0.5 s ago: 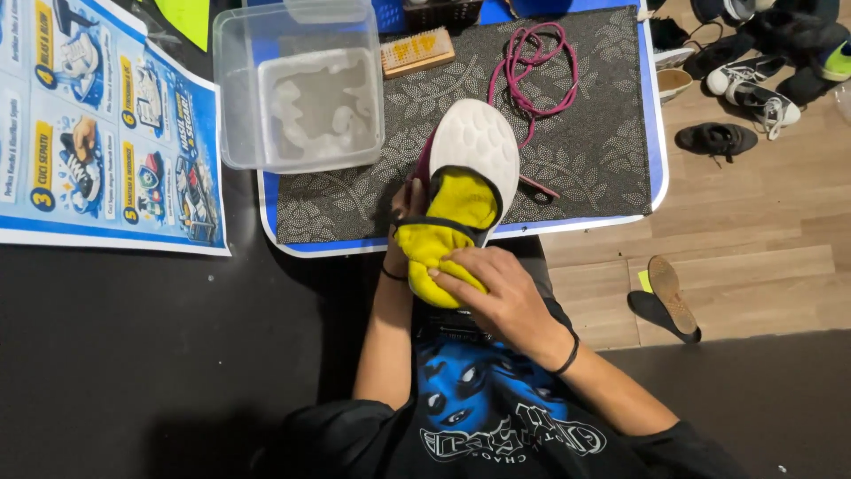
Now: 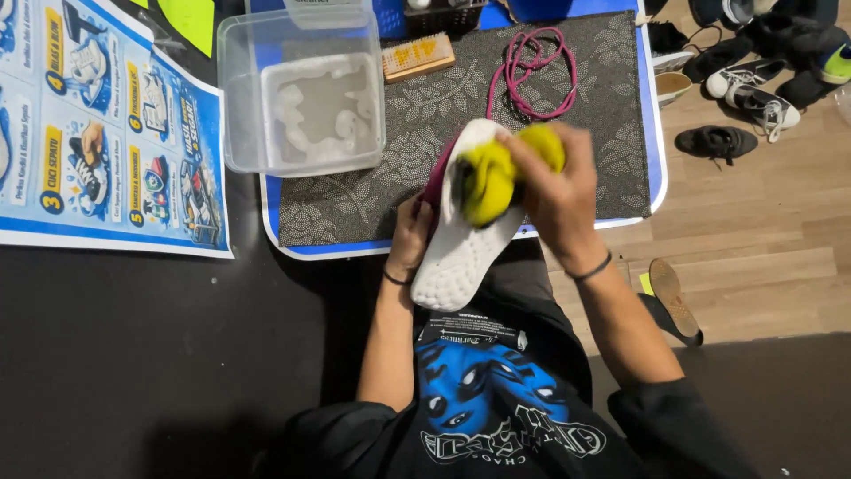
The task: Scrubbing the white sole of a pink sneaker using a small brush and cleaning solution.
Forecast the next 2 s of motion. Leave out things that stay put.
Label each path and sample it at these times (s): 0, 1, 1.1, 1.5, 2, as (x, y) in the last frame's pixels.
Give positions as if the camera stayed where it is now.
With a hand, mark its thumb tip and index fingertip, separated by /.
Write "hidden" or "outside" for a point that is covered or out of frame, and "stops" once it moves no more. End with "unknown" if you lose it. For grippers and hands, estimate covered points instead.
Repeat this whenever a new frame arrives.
pink sneaker with white sole: (464, 220) (460, 208) (464, 200) (462, 203) (476, 215)
yellow cleaning cloth: (503, 173) (460, 144) (457, 179) (472, 208) (496, 139)
left hand: (438, 195)/(455, 204) (428, 181)/(448, 189) (425, 187)/(441, 194) (433, 188)/(452, 198) (448, 191)/(465, 193)
right hand: (519, 156)/(505, 136) (471, 202)/(450, 184) (465, 233)/(446, 220) (475, 242)/(469, 192) (517, 158)/(507, 112)

